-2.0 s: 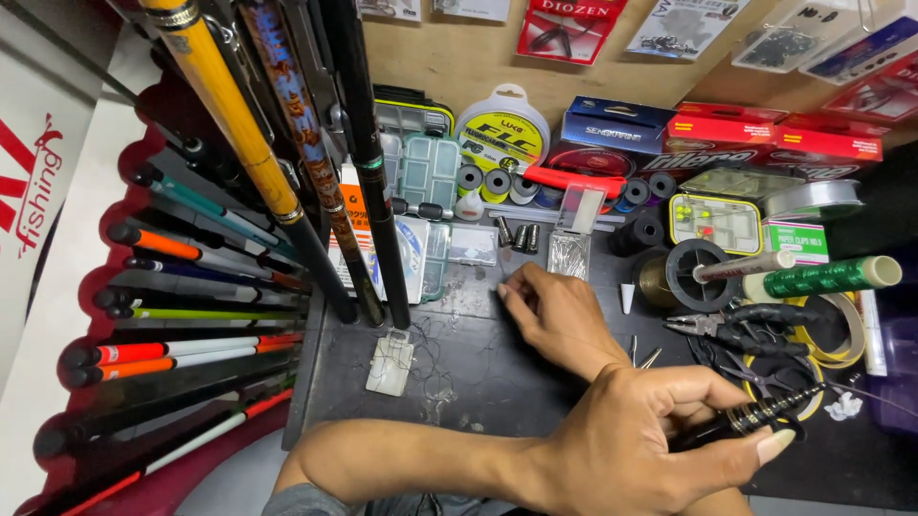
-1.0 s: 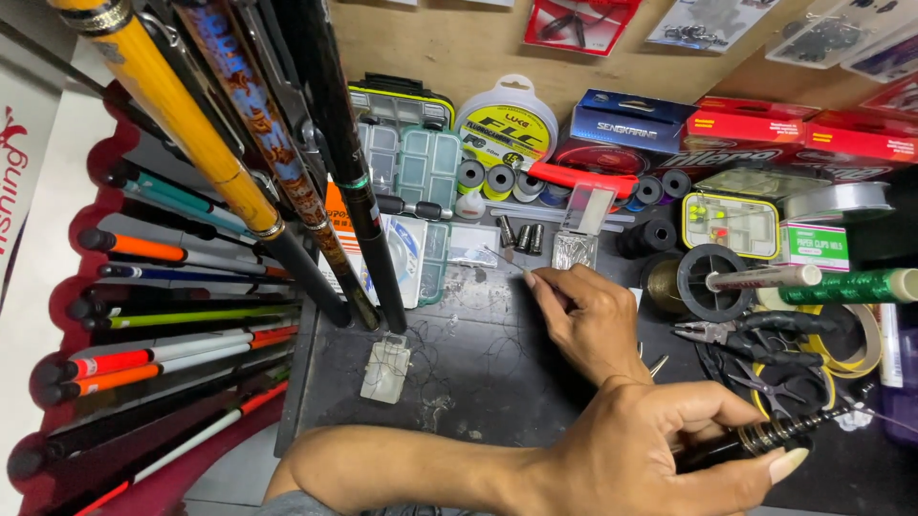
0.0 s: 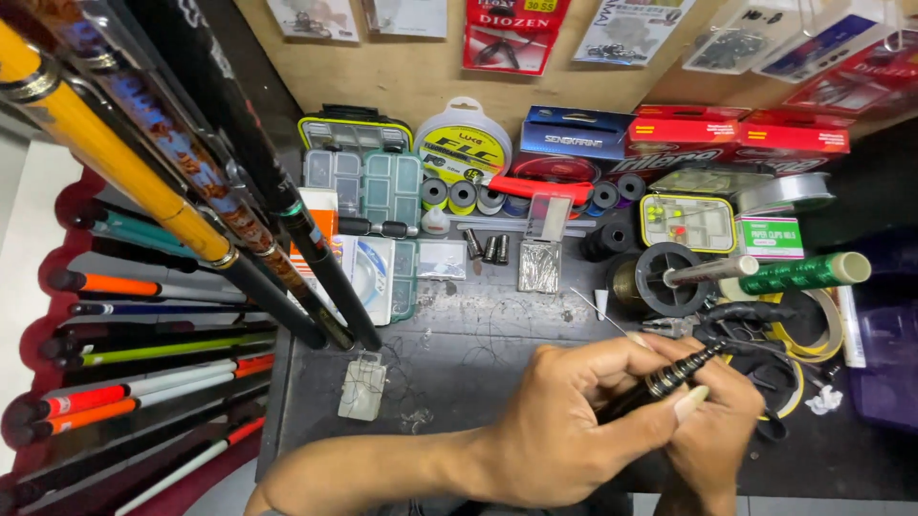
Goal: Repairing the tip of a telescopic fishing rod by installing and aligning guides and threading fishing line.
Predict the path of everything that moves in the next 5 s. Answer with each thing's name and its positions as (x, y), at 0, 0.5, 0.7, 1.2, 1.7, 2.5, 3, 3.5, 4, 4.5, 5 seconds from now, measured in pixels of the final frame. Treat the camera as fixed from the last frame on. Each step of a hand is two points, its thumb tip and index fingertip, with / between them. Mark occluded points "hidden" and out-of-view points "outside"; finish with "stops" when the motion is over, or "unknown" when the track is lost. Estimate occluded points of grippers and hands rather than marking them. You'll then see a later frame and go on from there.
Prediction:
black telescopic fishing rod: (635, 396) (636, 388) (632, 386) (631, 386) (633, 388) (639, 399) (645, 400) (646, 399) (625, 373) (593, 365) (565, 371)
long thin metal needle: (605, 317) (704, 428) (691, 421) (703, 428) (702, 427) (507, 278) (494, 281) (489, 281) (504, 277) (603, 287) (723, 384)
left hand: (687, 404)/(682, 394) (689, 395)/(679, 389) (687, 395)/(677, 386) (683, 396)/(679, 381) (689, 396)/(682, 390) (682, 408)/(678, 384) (676, 408)/(692, 376) (676, 406)/(689, 374) (665, 380)/(663, 362) (641, 362)/(638, 358) (611, 387)/(596, 330)
right hand: (653, 369)/(644, 341) (746, 466)/(733, 450) (724, 454)/(717, 439) (738, 460)/(727, 448) (735, 457)/(731, 439) (510, 284)/(508, 283) (499, 283)/(501, 282) (496, 284)/(496, 283) (509, 283)/(511, 280) (647, 333)/(638, 315) (743, 413)/(733, 405)

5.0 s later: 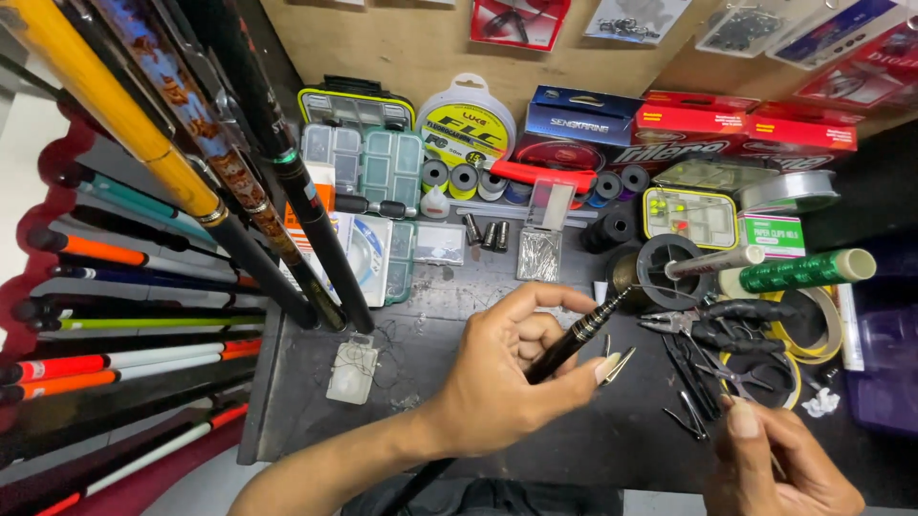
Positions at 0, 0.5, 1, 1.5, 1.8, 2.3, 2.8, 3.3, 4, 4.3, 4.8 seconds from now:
black telescopic fishing rod: (559, 351) (575, 379) (560, 372) (559, 369) (559, 369) (559, 367) stops
long thin metal needle: (720, 376) (714, 431) (655, 416) (647, 407) (649, 407) (648, 405) (647, 404) (648, 398) (645, 397) (647, 397) (715, 403)
left hand: (606, 368)/(593, 311) (599, 399)/(582, 302) (583, 387)/(567, 308) (583, 383)/(564, 308) (582, 384)/(564, 307) (582, 383)/(564, 305) (581, 380)/(558, 305) (581, 378)/(555, 303) stops
right hand: (740, 405)/(729, 397) (744, 468)/(725, 454) (696, 454)/(685, 437) (678, 441)/(671, 423) (681, 439)/(673, 421) (679, 438)/(671, 419) (677, 436)/(669, 418) (684, 434)/(675, 416) (680, 434)/(671, 415) (682, 433)/(673, 414) (744, 433)/(721, 416)

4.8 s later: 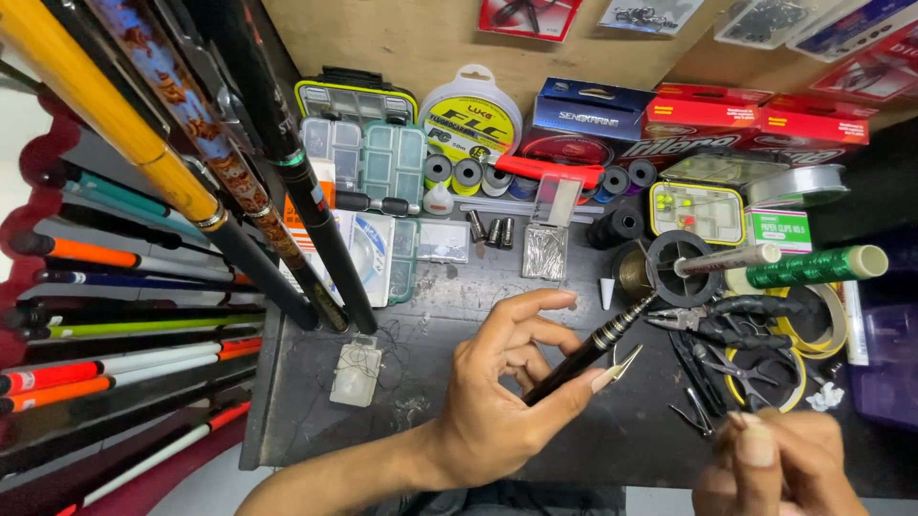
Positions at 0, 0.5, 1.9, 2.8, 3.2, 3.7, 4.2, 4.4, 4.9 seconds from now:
black telescopic fishing rod: (574, 365) (585, 356) outside (579, 501) (559, 464) (553, 458) (560, 472) (564, 479) (572, 486)
long thin metal needle: (732, 404) hidden (528, 309) (547, 360) stops
metal nail clipper: (624, 364) (624, 364) (624, 364) (624, 364) (624, 364) (624, 364) (617, 355) (630, 392) outside
left hand: (602, 381)/(570, 300) (589, 382)/(573, 300) outside/(619, 476) (545, 492)/(555, 424) (599, 507)/(588, 436) (608, 488)/(600, 485) outside/(602, 515) outside outside
right hand: (761, 435)/(736, 416) (569, 316)/(568, 322) (527, 297)/(550, 325) (593, 498)/(565, 471) outside (632, 434)/(619, 407) (619, 358)/(625, 355) (637, 378)/(629, 382) outside

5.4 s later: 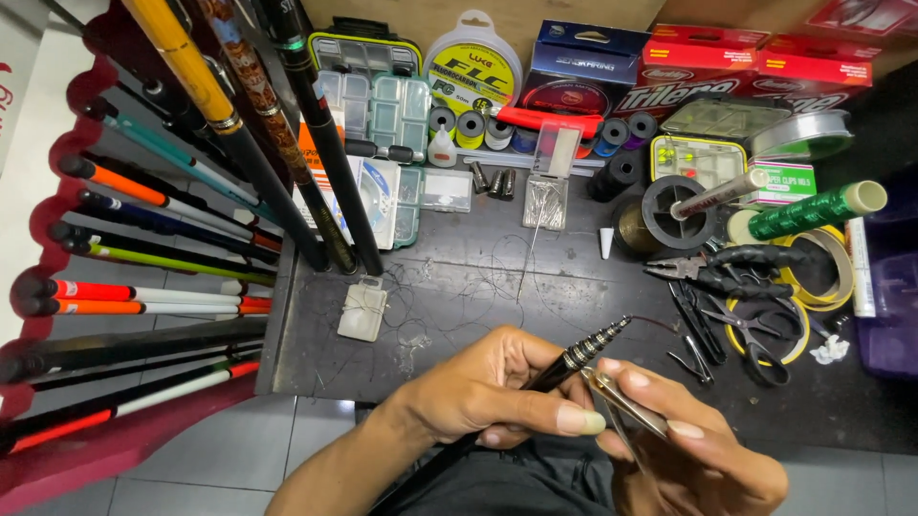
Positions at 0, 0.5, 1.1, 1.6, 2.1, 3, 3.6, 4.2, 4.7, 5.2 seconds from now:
black telescopic fishing rod: (552, 374) (551, 375) (551, 373) (550, 371) (544, 365) (496, 319) (490, 299) (505, 313) (536, 337) (551, 338)
metal nail clipper: (625, 404) (619, 403) (619, 397) (618, 393) (685, 391) hidden hidden (831, 365) (755, 372) (657, 382)
left hand: (580, 422)/(587, 422) (580, 421)/(586, 424) (580, 419)/(586, 426) (580, 416)/(585, 419) (590, 401)/(586, 410) (541, 323)/(535, 336) (535, 311)/(521, 280) (527, 320)/(504, 322) (575, 361)/(534, 313) (541, 340)/(547, 329)
right hand: (613, 465)/(686, 437) (659, 497)/(683, 436) (625, 468)/(666, 420) (616, 441)/(671, 416) (683, 429)/(745, 394) (645, 373)/(630, 385) (716, 332)/(712, 338) (788, 334)/(835, 325) (688, 399)/(693, 412) (647, 408)/(644, 392)

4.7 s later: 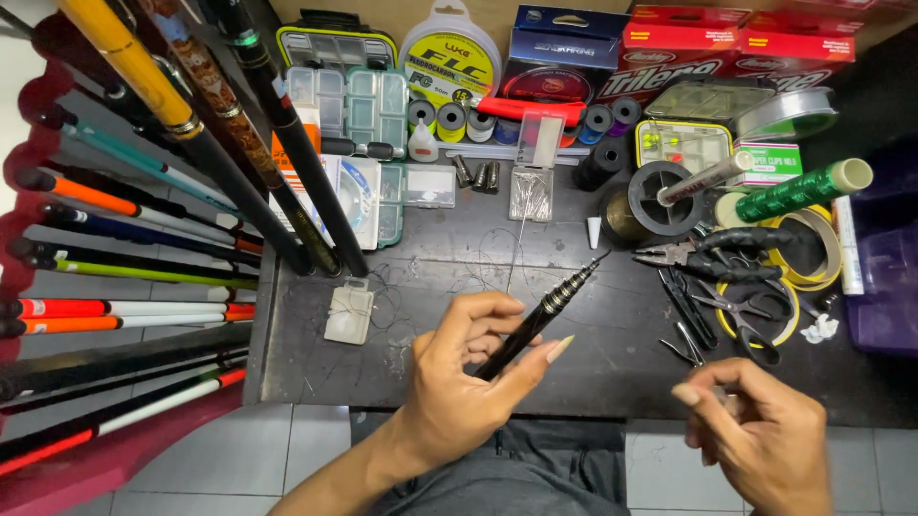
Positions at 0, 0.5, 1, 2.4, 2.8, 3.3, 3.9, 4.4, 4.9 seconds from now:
black telescopic fishing rod: (522, 333) (537, 333) (547, 346) (549, 349) (549, 347) (536, 333) (497, 297) (480, 293) (500, 264)
long thin metal needle: (518, 249) (518, 249) (518, 249) (518, 249) (518, 249) (518, 249) (518, 249) (501, 221) (482, 202)
metal nail clipper: (736, 358) (646, 372) (640, 387) (616, 397) (615, 395) (656, 379) (610, 327) (603, 329) (597, 330)
left hand: (562, 354)/(519, 308) (526, 336)/(533, 324) (538, 360)/(545, 349) (551, 369)/(560, 357) (550, 367)/(560, 355) (544, 354)/(554, 344) (524, 311)/(478, 344) (496, 313)/(446, 306) (503, 285)/(513, 273)
right hand: (680, 385)/(685, 398) (638, 397)/(635, 381) (645, 416)/(632, 395) (599, 484)/(660, 418) (598, 451)/(663, 416) (629, 424)/(714, 389) (586, 334)/(610, 312) (508, 246)/(532, 259) (514, 229)/(525, 240)

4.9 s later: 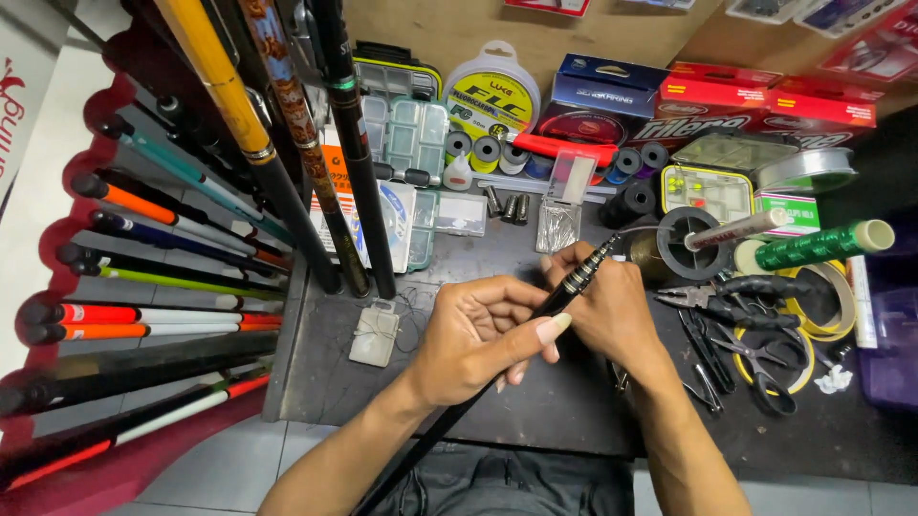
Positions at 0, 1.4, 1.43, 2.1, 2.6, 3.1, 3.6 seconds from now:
long thin metal needle: (551, 252) (481, 183) (481, 183) (499, 185) (595, 277) (542, 263) (546, 266)
left hand: (554, 329)/(560, 316) (553, 307)/(552, 307) stops
right hand: (547, 266)/(555, 277) (518, 240)/(519, 239) (518, 240)/(519, 240) (533, 242)/(534, 245) (657, 344)/(659, 343) (624, 346)/(632, 340) (626, 347)/(635, 341)

